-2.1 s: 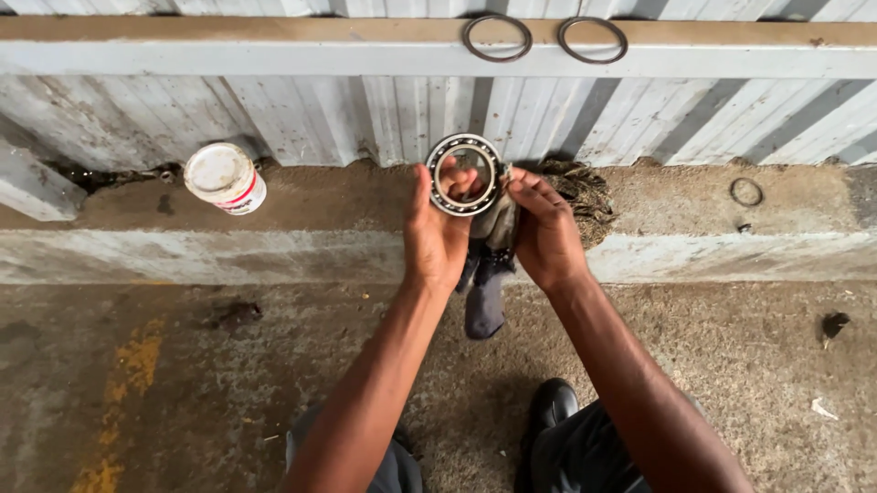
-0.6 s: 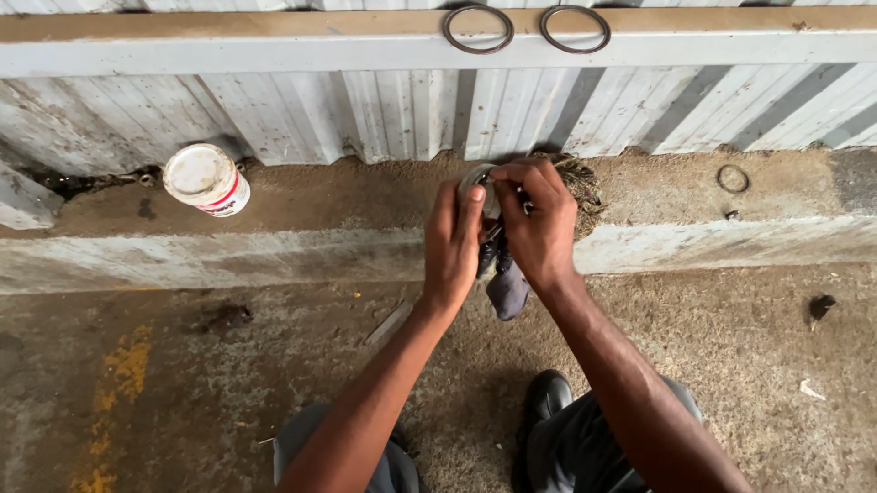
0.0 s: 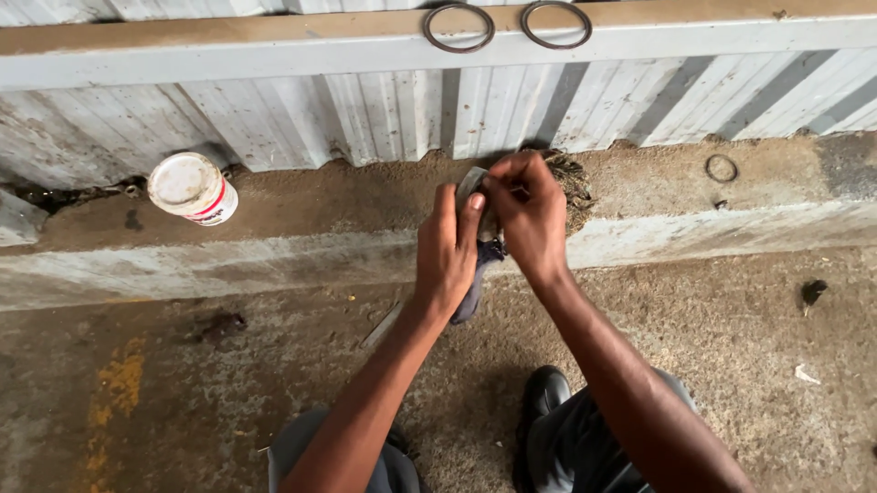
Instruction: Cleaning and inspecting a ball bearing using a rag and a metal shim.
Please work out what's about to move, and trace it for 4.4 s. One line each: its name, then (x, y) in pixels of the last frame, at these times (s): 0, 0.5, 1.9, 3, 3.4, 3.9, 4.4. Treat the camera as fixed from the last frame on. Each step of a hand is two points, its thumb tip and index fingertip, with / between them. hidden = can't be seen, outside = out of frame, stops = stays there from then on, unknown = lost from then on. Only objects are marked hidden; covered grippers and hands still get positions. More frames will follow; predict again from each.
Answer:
steel ball bearing: (474, 199) (472, 206) (458, 213) (454, 206) (448, 210) (447, 193) (440, 192)
dark blue-grey rag: (481, 263) (485, 264) (480, 279) (492, 263) (483, 262) (463, 276) (462, 267)
left hand: (477, 198)/(470, 197) (473, 201)/(464, 201) (453, 197)/(460, 206) (418, 192)/(445, 195) (411, 195)/(436, 199) (414, 186)/(425, 183) (419, 182)/(432, 186)
right hand: (495, 181)/(496, 178) (495, 182)/(500, 179) (479, 183)/(483, 182) (494, 180)/(499, 174) (468, 194)/(471, 179) (475, 203)/(477, 196) (471, 204)/(469, 190)

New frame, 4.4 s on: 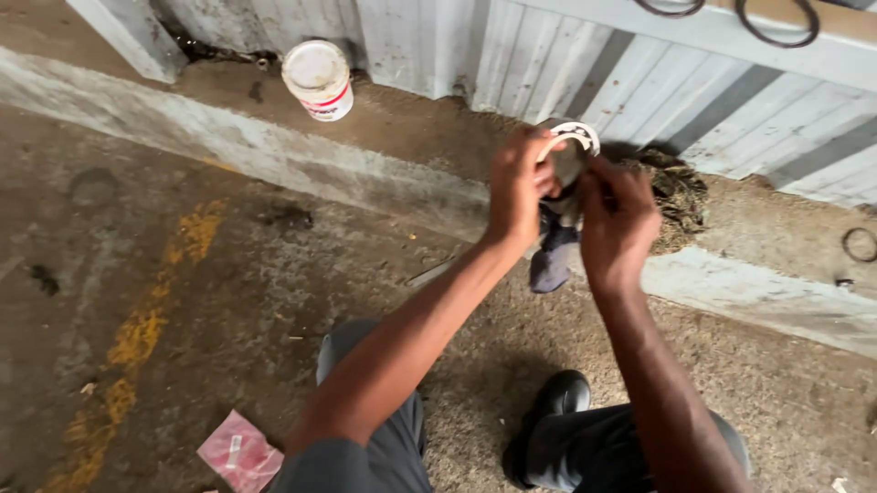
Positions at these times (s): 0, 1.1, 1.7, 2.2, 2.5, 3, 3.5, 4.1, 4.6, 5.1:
steel ball bearing: (565, 155) (544, 145) (577, 152) (601, 200) (586, 172) (600, 178) (600, 181) (581, 180) (598, 164) (601, 167)
dark blue-grey rag: (556, 238) (544, 234) (587, 233) (605, 253) (643, 231) (603, 241) (598, 247) (587, 246) (597, 238) (592, 238)
left hand: (548, 136)/(558, 146) (511, 116)/(530, 132) (528, 113)/(559, 142) (587, 154)/(591, 183) (559, 136)/(570, 166) (584, 161)/(585, 186) (591, 162)/(584, 192) (561, 146)/(568, 185) (583, 121)/(598, 151) (589, 129)/(593, 164)
right hand: (591, 177)/(595, 162) (606, 180)/(593, 179) (632, 170)/(628, 162) (671, 167)/(666, 161) (684, 166)/(677, 158) (634, 168)/(633, 163) (625, 169)/(627, 171) (601, 162)/(610, 162) (627, 151)/(631, 144) (637, 161)/(642, 160)

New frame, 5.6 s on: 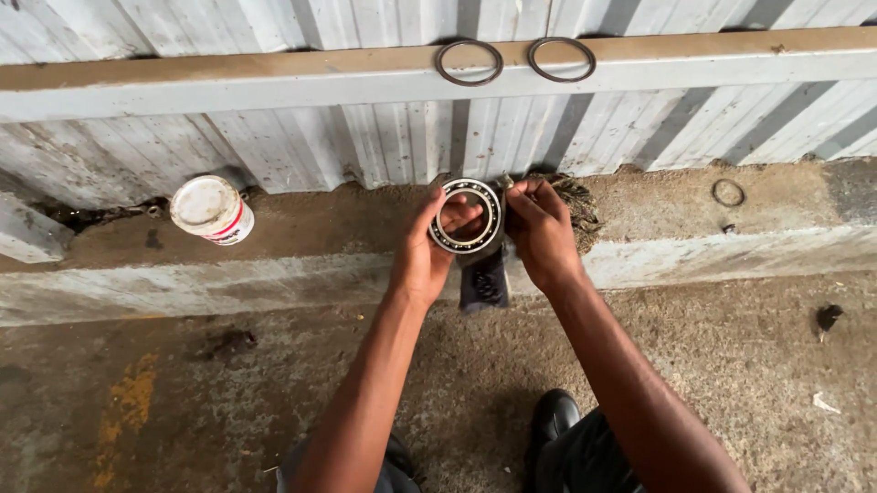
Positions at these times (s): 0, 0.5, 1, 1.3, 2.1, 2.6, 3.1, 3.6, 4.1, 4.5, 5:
steel ball bearing: (465, 216) (454, 208) (459, 204) (474, 215) (476, 216) (469, 218) (469, 224) (466, 231) (468, 238) (449, 226) (421, 205)
dark blue-grey rag: (485, 267) (527, 236) (487, 272) (499, 265) (486, 278) (500, 279) (499, 279) (494, 286) (498, 289) (490, 284) (450, 305)
left hand: (435, 194)/(459, 197) (421, 191)/(445, 191) (430, 203)/(443, 205) (474, 224)/(481, 197) (476, 225)/(475, 196) (469, 222)/(468, 196) (474, 225)/(480, 202) (464, 222)/(472, 218) (468, 223)/(477, 226) (444, 209)/(448, 217) (418, 195)/(423, 188)
right hand: (517, 189)/(516, 192) (553, 169)/(549, 171) (502, 196)/(496, 193) (502, 195)/(501, 193) (498, 196)/(498, 194) (500, 196)/(509, 194) (486, 203)/(492, 197) (485, 208)/(484, 196) (492, 209)/(499, 197) (475, 221)/(464, 196) (447, 250)/(444, 224)

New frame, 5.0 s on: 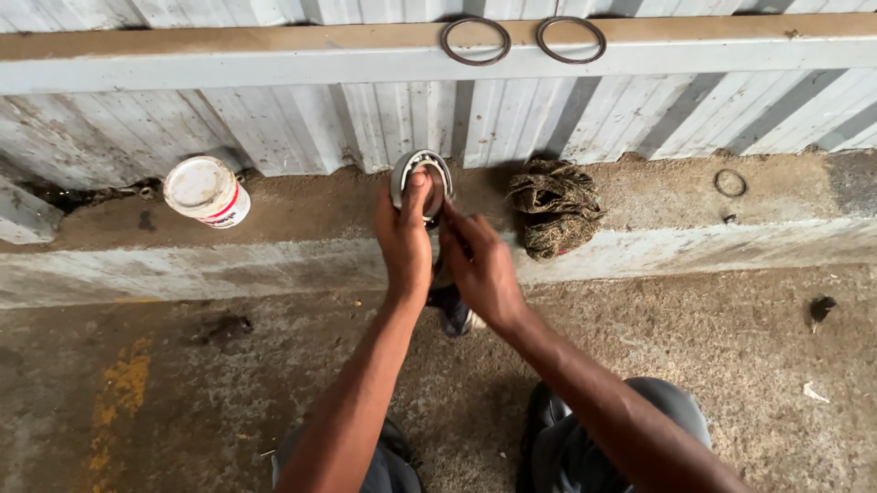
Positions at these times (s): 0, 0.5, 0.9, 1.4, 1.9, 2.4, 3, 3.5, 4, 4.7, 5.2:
steel ball bearing: (422, 189) (453, 193) (469, 206) (438, 184) (449, 194) (460, 197) (454, 199) (468, 209) (469, 207) (482, 220) (477, 227)
dark blue-grey rag: (451, 294) (484, 269) (504, 256) (454, 289) (473, 285) (506, 227) (472, 272) (491, 263) (502, 258) (503, 278) (491, 282)
left hand: (419, 178)/(424, 170) (437, 186)/(446, 169) (467, 196)/(475, 185) (419, 181)/(432, 166) (423, 179)/(439, 192) (420, 176)/(440, 203) (412, 175)/(446, 186) (447, 186)/(481, 190) (464, 199)/(481, 187) (484, 232)/(493, 198) (480, 235)/(488, 209)
right hand: (449, 237)/(446, 210) (489, 194)/(491, 188) (498, 182)/(499, 176) (448, 235)/(444, 226) (472, 221)/(470, 216) (538, 167)/(533, 171) (496, 199)/(490, 199) (510, 193)/(502, 194) (517, 185)/(510, 186) (506, 191)/(513, 188) (483, 203)/(485, 196)

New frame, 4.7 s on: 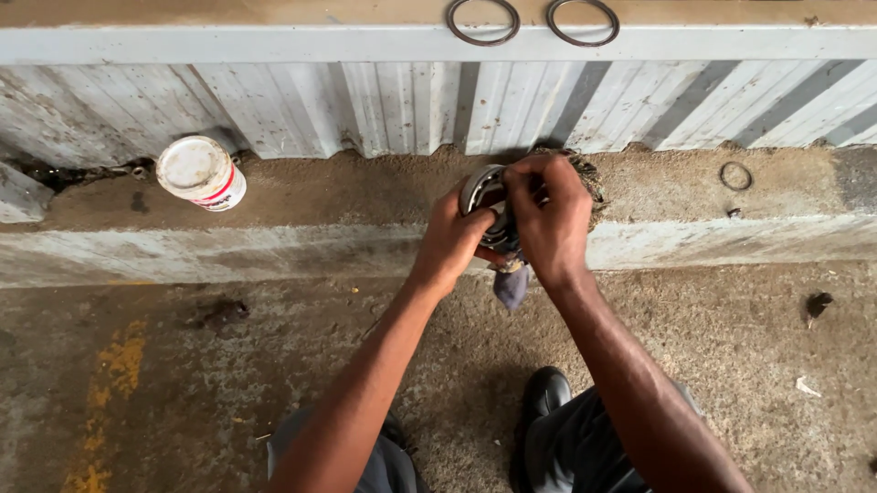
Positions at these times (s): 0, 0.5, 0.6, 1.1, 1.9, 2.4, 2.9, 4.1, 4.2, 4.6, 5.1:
steel ball bearing: (488, 204) (483, 211) (483, 213) (480, 214) (473, 216) (473, 214) (471, 213) (478, 200) (478, 201) (473, 200) (480, 212)
dark blue-grey rag: (508, 264) (496, 268) (496, 270) (496, 263) (488, 272) (499, 271) (487, 272) (501, 259) (501, 262) (496, 266) (495, 269)
left hand: (490, 217)/(500, 182) (485, 220)/(494, 193) (486, 220)/(495, 192) (485, 222)/(494, 185) (477, 218)/(483, 194) (477, 220)/(483, 195) (471, 215)/(470, 182) (476, 212)/(477, 164) (478, 216)/(482, 169) (473, 211)/(482, 174) (481, 220)/(486, 188)
right hand: (514, 175)/(521, 172) (490, 187)/(492, 179) (495, 182)/(501, 174) (499, 179)/(506, 178) (480, 194)/(481, 187) (485, 190)/(486, 187) (472, 194)/(478, 191) (497, 176)/(503, 174) (493, 177)/(498, 175) (478, 187)/(477, 178) (494, 184)/(494, 177)

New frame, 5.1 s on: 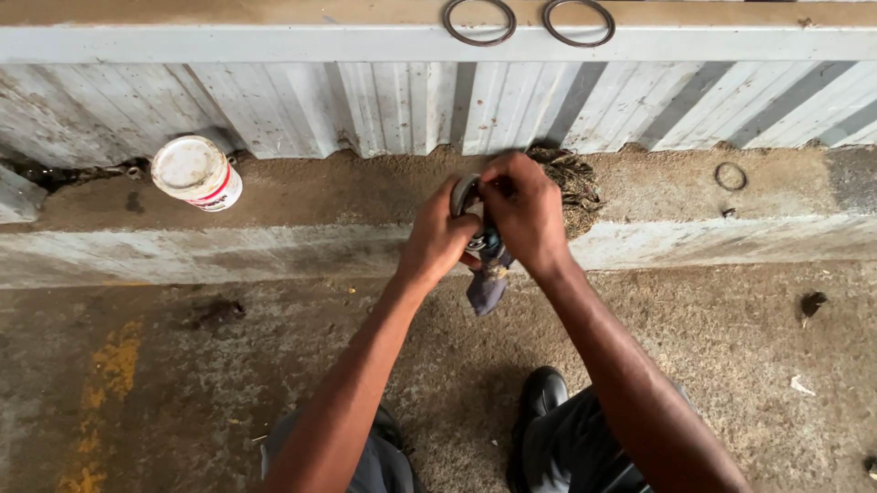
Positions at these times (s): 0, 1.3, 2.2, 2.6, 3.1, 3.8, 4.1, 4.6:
steel ball bearing: (474, 212) (476, 211) (461, 193) (469, 196) (476, 211) (461, 205) (463, 210) (461, 201)
dark blue-grey rag: (489, 270) (489, 262) (482, 255) (497, 248) (490, 263) (478, 252) (484, 263) (472, 261)
left hand: (475, 220)/(480, 188) (476, 220)/(478, 180) (458, 207)/(453, 160) (466, 212)/(474, 166) (449, 163)/(474, 190) (434, 164)/(439, 186) (442, 168)/(440, 191) (420, 163)/(431, 172)
right hand: (487, 184)/(487, 176) (500, 184)/(503, 178) (492, 176)/(493, 163) (503, 169)/(511, 162) (500, 180)/(496, 180) (484, 177)/(479, 180) (479, 179)/(488, 197) (493, 177)/(479, 191)

